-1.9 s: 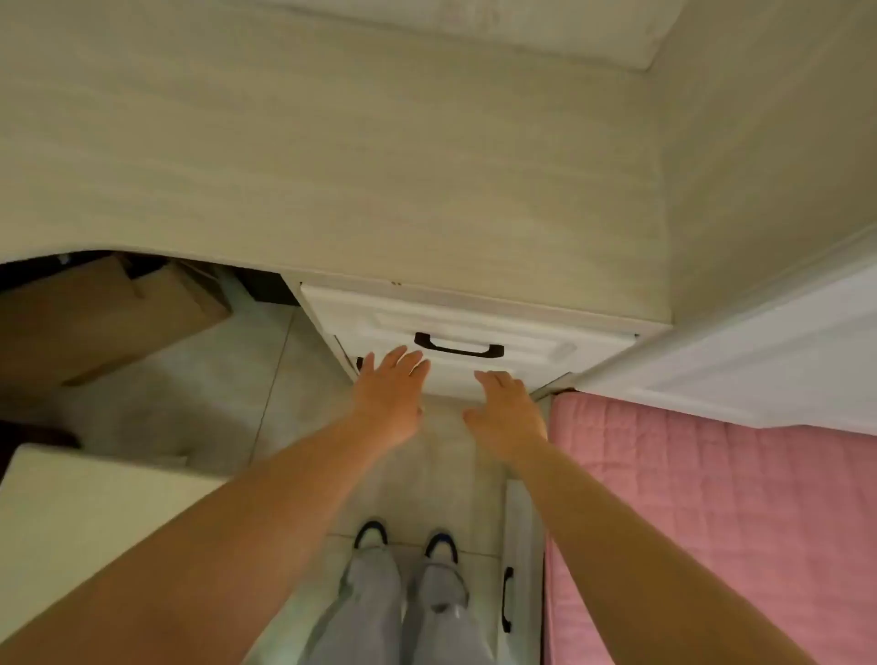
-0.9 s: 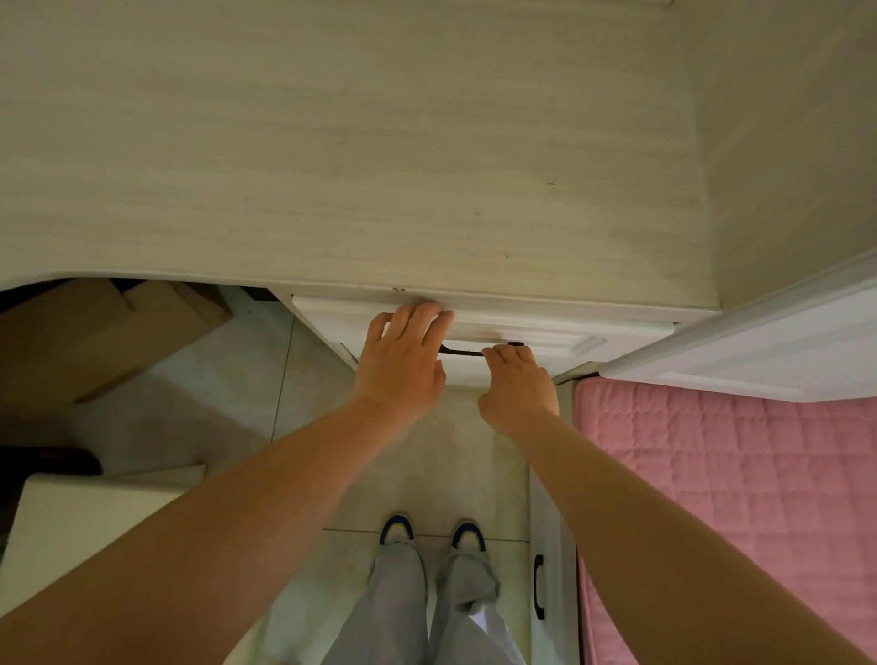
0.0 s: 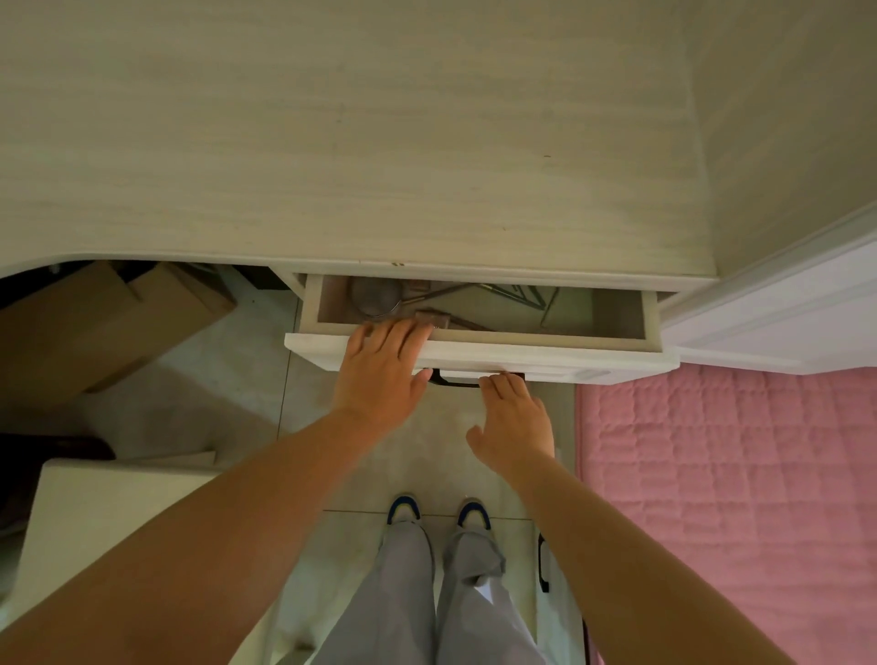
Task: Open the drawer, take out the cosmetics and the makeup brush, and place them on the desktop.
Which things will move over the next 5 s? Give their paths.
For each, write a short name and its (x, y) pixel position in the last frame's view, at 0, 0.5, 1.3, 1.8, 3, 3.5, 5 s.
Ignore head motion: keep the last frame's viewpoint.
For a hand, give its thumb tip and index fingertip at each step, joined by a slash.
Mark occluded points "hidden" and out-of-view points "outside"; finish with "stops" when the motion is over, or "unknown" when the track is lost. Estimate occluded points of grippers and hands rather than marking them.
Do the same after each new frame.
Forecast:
white drawer with black handle: (480, 336) (478, 347) (476, 380) (472, 394) (474, 409) stops
round compact mirror with ring: (374, 295) (374, 295) (374, 295) (374, 295) (374, 295) (369, 441) (370, 458)
brown square eyeshadow palette: (432, 319) (432, 319) (432, 319) (432, 319) (432, 319) (432, 319) (413, 492)
single blue-handled makeup brush: (432, 295) (432, 295) (432, 295) (432, 295) (432, 295) (432, 295) (399, 453)
gray eyebrow pencil: (463, 322) (463, 322) (463, 322) (463, 322) (463, 322) (463, 322) (419, 467)
left hand: (422, 373)/(418, 329) (425, 366)/(423, 352) (425, 458)/(423, 449) (424, 506)/(420, 492) (394, 467)/(400, 435) (387, 457)/(387, 413) (398, 472)/(389, 432)
right hand: (471, 416)/(482, 365) (495, 414)/(492, 392) (490, 464)/(498, 454) (495, 508)/(501, 493) (491, 503)/(481, 491) (466, 468)/(445, 428) (413, 482)/(438, 480)

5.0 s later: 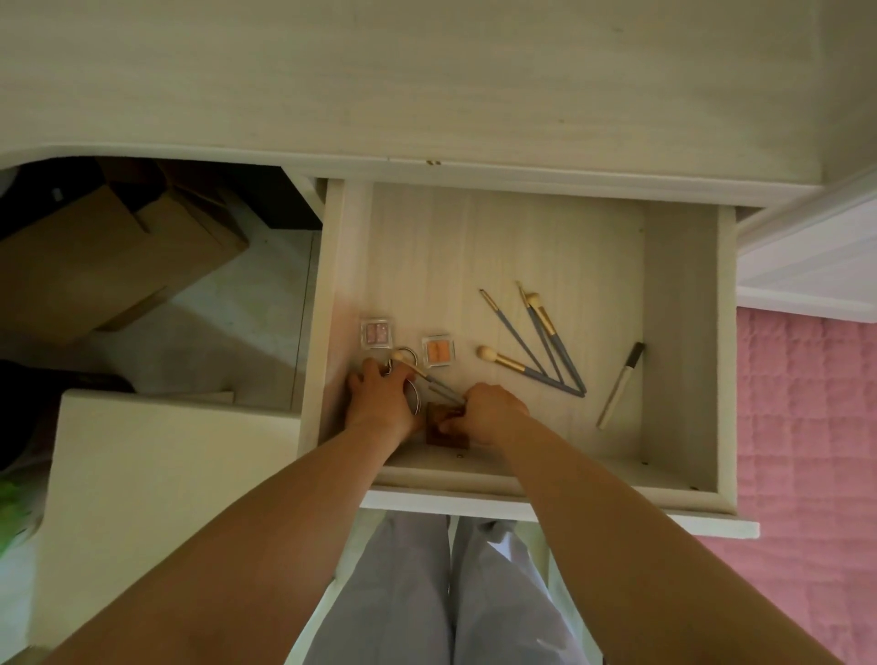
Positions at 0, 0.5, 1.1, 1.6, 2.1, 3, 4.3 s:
round compact mirror with ring: (395, 392) (432, 336) outside outside outside outside hidden
brown square eyeshadow palette: (444, 425) (513, 350) outside outside outside outside outside
single blue-handled makeup brush: (432, 381) (548, 276) outside outside outside outside hidden
gray eyebrow pencil: (452, 398) (584, 324) outside outside outside outside hidden
small pink eyeshadow in clear case: (377, 333) (377, 333) (377, 333) (377, 333) (377, 333) (377, 333) (397, 341)
left hand: (423, 410)/(413, 368) (470, 359)/(430, 295) (294, 23)/outside outside outside outside (388, 356)/(400, 314)
right hand: (439, 420)/(465, 419) (513, 327)/(511, 354) outside/(362, 24) outside outside outside (526, 367)/(545, 331)

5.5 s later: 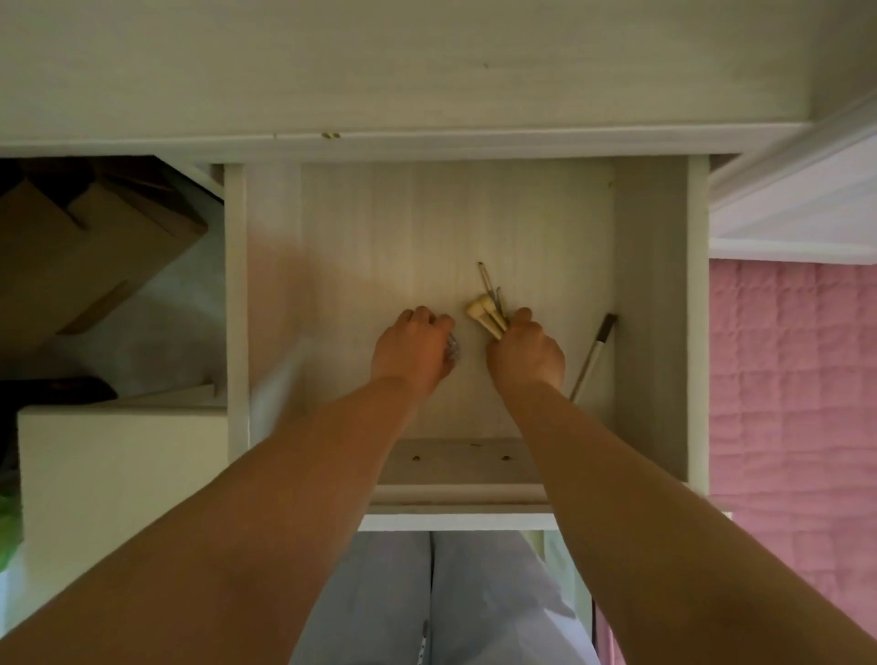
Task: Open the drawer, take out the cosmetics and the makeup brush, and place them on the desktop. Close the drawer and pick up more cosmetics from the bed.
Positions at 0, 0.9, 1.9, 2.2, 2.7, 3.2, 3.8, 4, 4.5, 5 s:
small pink eyeshadow in clear case: (441, 346) (448, 351) outside outside outside outside outside outside stops
small orange eyeshadow in clear case: (449, 351) (455, 354) outside outside outside outside outside outside hidden hidden
bunch of blue and gold makeup brushes: (502, 326) (576, 343) outside outside outside outside outside outside stops
white makeup pen with black cap: (592, 357) (581, 332) hidden hidden outside outside outside outside stops
left hand: (451, 348)/(446, 319) (465, 360)/(451, 317) outside outside outside outside outside outside (165, 79)/outside (352, 448)/(331, 375)
right hand: (509, 334)/(514, 331) (566, 368)/(564, 377) outside/(256, 6) outside outside outside outside outside (234, 48)/outside (427, 442)/(441, 371)

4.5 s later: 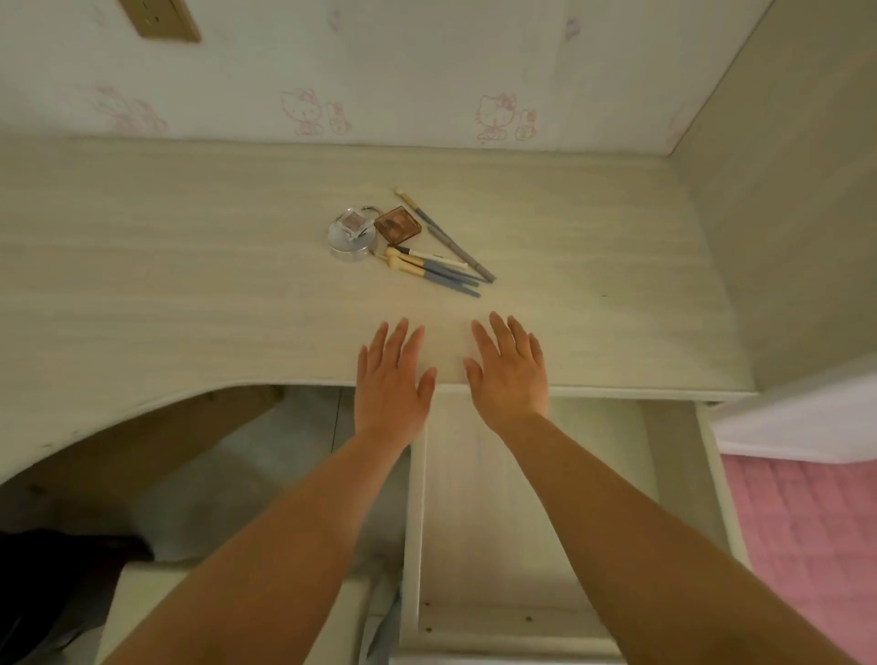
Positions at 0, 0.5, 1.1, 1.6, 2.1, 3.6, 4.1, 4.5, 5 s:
white drawer with black handle: (562, 528) (562, 528) (557, 487) (552, 493) (546, 484) (549, 439) (551, 427) (548, 417) (548, 416)
left hand: (427, 361)/(415, 321) (511, 597)/(492, 537) outside/(503, 629) (498, 653)/(500, 624) (496, 617)/(502, 590) (499, 449)/(493, 425) (495, 415)/(502, 345) (495, 399)/(504, 335) (493, 390)/(502, 335)
right hand: (467, 351)/(475, 313) (568, 593)/(567, 537) outside/(599, 635) outside (622, 664)/(617, 647) (593, 469)/(588, 447) (588, 446)/(577, 389) (573, 413)/(566, 351) (575, 401)/(566, 349)

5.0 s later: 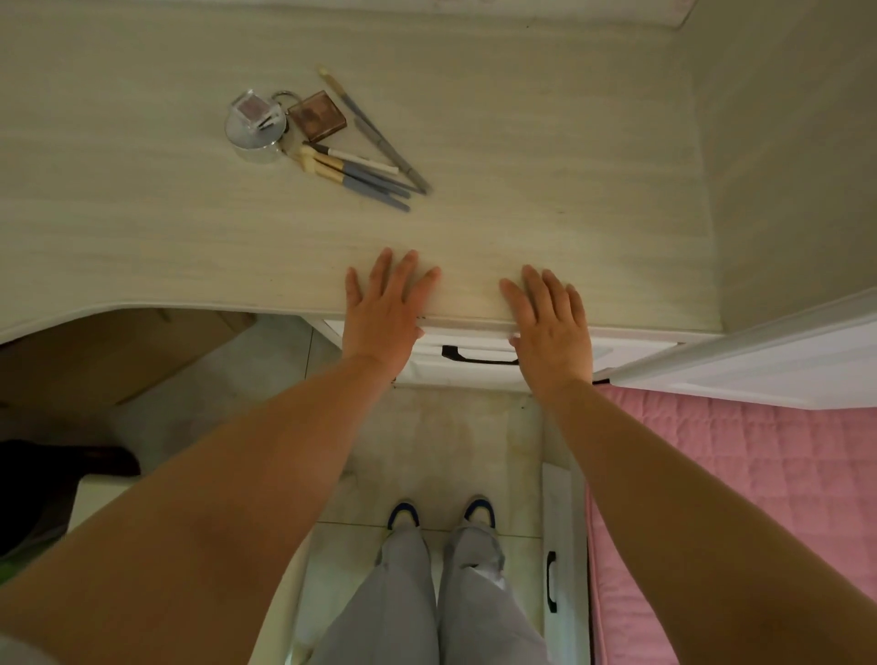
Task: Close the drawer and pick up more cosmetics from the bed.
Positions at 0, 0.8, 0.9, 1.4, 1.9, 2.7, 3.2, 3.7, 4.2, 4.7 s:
left hand: (421, 322)/(432, 258) (557, 453)/(578, 378) (587, 511)/(624, 436) outside outside outside outside outside outside outside
right hand: (515, 337)/(508, 277) (593, 463)/(637, 412) (626, 529)/(685, 483) outside outside outside outside outside outside outside

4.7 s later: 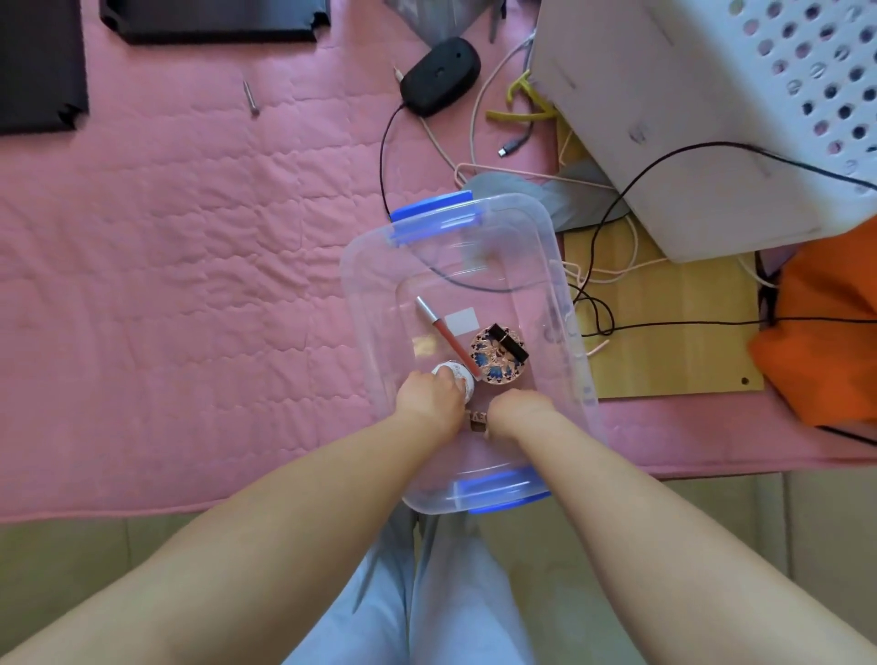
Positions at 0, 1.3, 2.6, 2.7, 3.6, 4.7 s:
peach tube and silver-capped lip pencil: (447, 343) (451, 317) outside outside hidden hidden
bunch of brown and black lipstick tubes: (481, 421) (484, 340) outside outside hidden outside
left hand: (450, 387)/(453, 374) (464, 327)/(461, 313) outside outside unknown
right hand: (490, 426)/(497, 410) (492, 351)/(503, 348) outside outside unknown

